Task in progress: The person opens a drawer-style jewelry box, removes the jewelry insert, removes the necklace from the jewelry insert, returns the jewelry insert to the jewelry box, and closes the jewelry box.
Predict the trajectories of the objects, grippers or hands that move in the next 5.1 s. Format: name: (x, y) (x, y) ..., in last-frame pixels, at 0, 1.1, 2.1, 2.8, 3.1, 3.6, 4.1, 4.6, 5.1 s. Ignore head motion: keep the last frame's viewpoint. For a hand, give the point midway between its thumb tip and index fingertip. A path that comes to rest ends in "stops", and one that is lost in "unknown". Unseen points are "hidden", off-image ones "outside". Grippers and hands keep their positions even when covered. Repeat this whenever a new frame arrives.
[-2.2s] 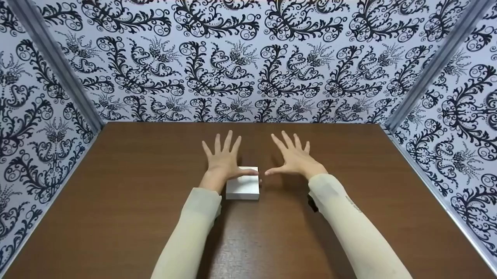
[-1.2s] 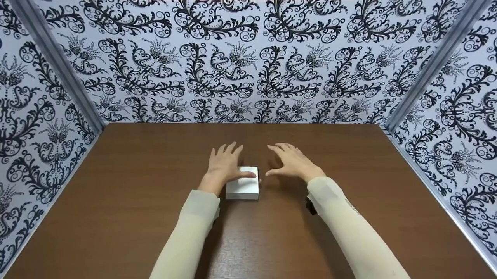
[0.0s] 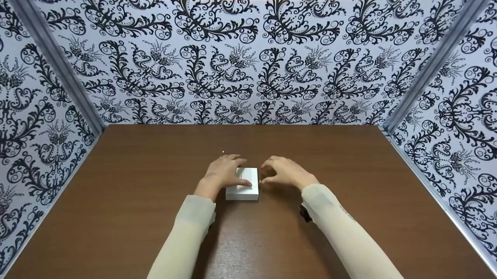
tan jewelry box drawer: hidden (259, 183) (269, 184) stops
black jewelry insert: hidden hidden (268, 182) (268, 183) (268, 183) (268, 183) (267, 182) (269, 181) (273, 169)
silver pendant necklace: hidden hidden (268, 187) (267, 187) (267, 187) (267, 187) (264, 185) (264, 185) (264, 173)
left hand: (250, 174) (250, 184) stops
right hand: (263, 178) (264, 186) (285, 186) (271, 175) (266, 181) (265, 187) (268, 188) (267, 175) (275, 162)

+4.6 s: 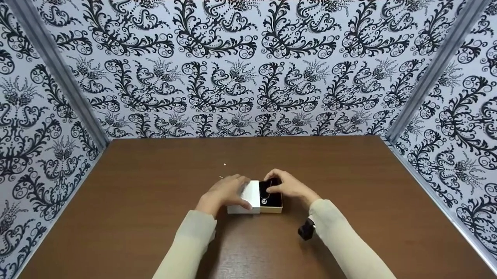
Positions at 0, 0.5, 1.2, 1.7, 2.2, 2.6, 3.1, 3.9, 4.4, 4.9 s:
black jewelry insert: (270, 194) (274, 181) (264, 167) (260, 161) (262, 172) (265, 177) (266, 180) (265, 183) stops
silver pendant necklace: (266, 198) (265, 185) (261, 174) (261, 164) (261, 165) (262, 161) (268, 151) (306, 159) (309, 187) (317, 192)
left hand: (252, 196) (252, 196) (258, 170) (256, 168) (257, 175) (259, 179) (261, 184) (258, 186) stops
right hand: (268, 187) (276, 174) (273, 157) (264, 170) (266, 163) (265, 157) (276, 142) (307, 145) (320, 191) unknown

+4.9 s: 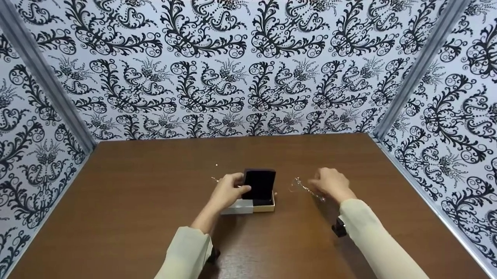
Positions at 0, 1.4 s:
black jewelry insert: (259, 184) (261, 194)
left hand: (252, 187) (249, 200)

